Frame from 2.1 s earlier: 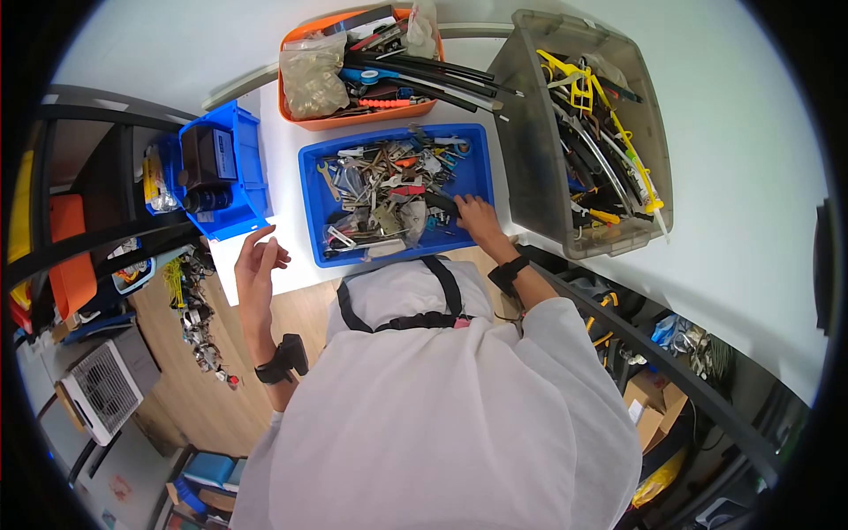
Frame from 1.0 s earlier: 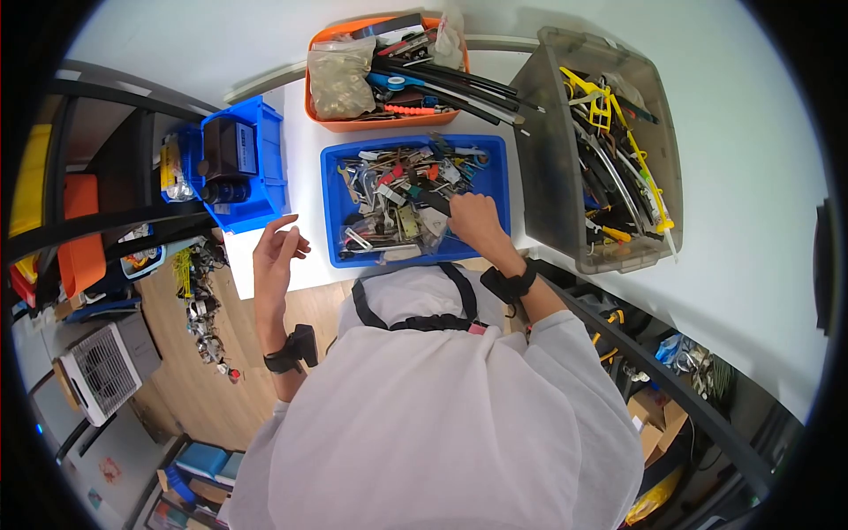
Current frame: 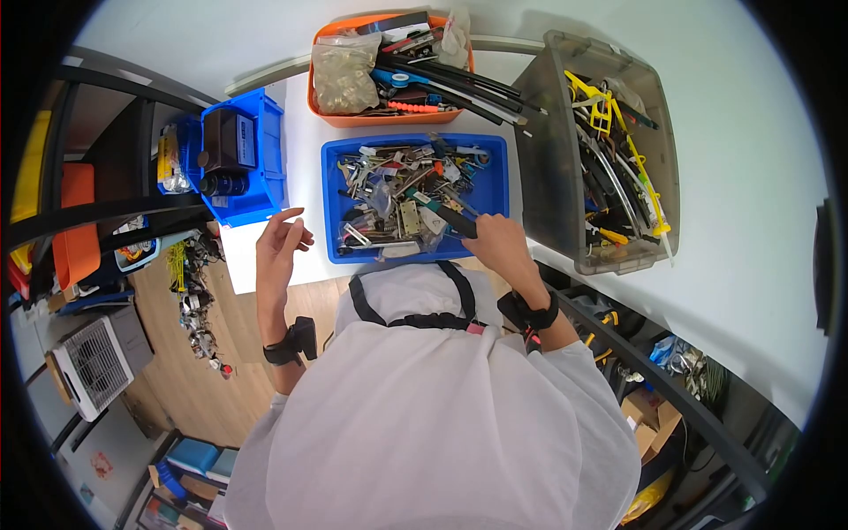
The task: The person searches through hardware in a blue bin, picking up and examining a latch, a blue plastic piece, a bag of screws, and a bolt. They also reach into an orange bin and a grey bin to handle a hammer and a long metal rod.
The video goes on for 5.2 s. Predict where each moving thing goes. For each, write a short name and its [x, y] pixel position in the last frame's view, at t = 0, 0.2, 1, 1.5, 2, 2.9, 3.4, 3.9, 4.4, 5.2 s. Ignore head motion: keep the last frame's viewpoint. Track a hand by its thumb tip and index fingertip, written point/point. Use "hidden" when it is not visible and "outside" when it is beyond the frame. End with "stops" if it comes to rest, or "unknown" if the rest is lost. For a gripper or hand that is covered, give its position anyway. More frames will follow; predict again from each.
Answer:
claw hammer with green and black handle: [445, 213] [449, 216] [457, 203] [478, 173] [598, 185] [615, 190] [580, 165] stops
left hand: [299, 221]/[305, 210] [303, 221]/[309, 209] [323, 213]/[327, 203] [327, 209]/[331, 197] [362, 195]/[363, 187] [408, 196]/[402, 187] [401, 197]/[397, 190] [395, 199]/[391, 192] [370, 214]/[368, 206] [309, 260]/[304, 250]
right hand: [467, 241]/[483, 235] [472, 245]/[489, 236] [492, 243]/[495, 246] [528, 243]/[521, 252] [604, 269]/[601, 265] [614, 232]/[623, 237] [584, 200]/[590, 206] [583, 215]/[591, 224] [584, 212]/[593, 212] [427, 185]/[448, 177]

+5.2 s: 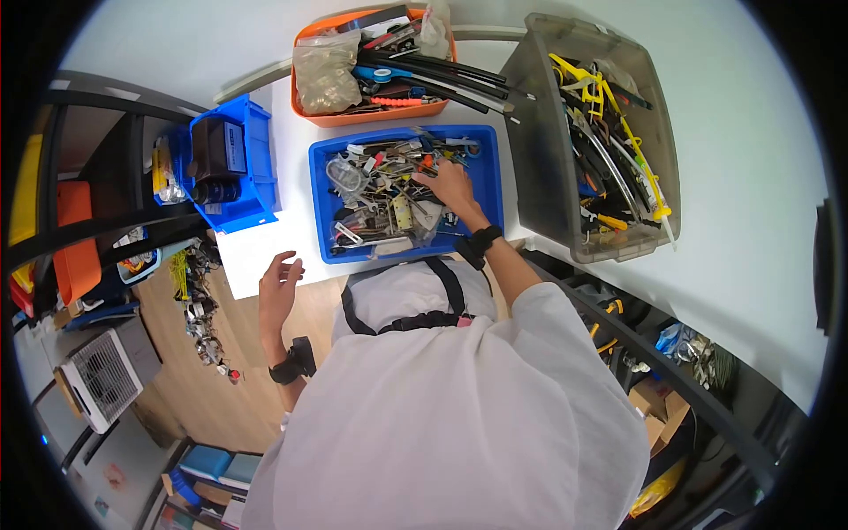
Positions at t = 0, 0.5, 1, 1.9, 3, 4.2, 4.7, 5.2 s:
thin brownish metal rod: hidden hidden [433, 173] [448, 222] [444, 225] [377, 204] [384, 188] [390, 98]
left hand: [299, 262]/[294, 253] [297, 259]/[292, 251] [303, 252]/[298, 243] [419, 227]/[416, 213] [400, 231]/[398, 220] [355, 217]/[355, 210] [357, 206]/[355, 186] [334, 222]/[323, 204]
right hand: [416, 179]/[438, 170] [425, 176]/[435, 179] [442, 177]/[445, 180] [476, 232]/[468, 233] [480, 220]/[471, 214] [417, 200]/[407, 191] [424, 180]/[415, 169] [420, 95]/[418, 96]

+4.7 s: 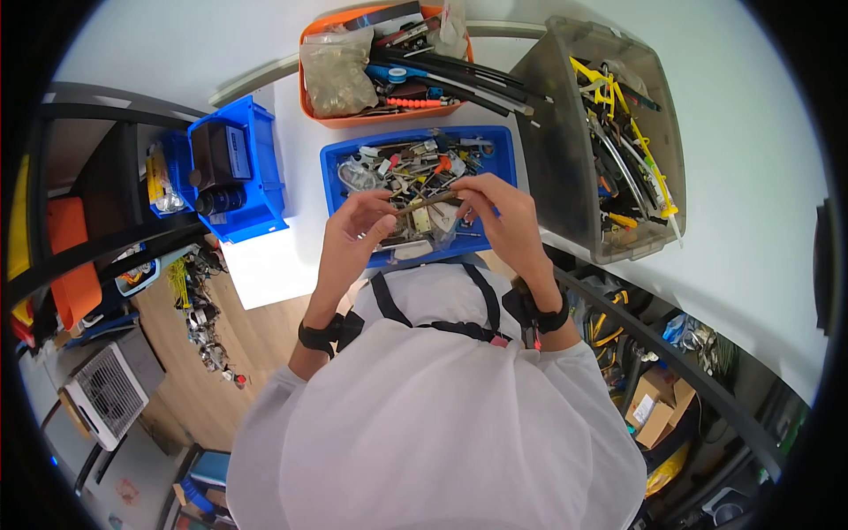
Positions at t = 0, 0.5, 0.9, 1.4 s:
thin brownish metal rod: [427, 203] [413, 101] [375, 109] [379, 111]
left hand: [393, 220]/[388, 197] [359, 232]/[345, 212] [357, 240]/[343, 223] [348, 237]/[340, 225]
right hand: [466, 194]/[456, 182] [442, 98]/[439, 99] [394, 106]/[393, 103] [443, 140]/[444, 135]

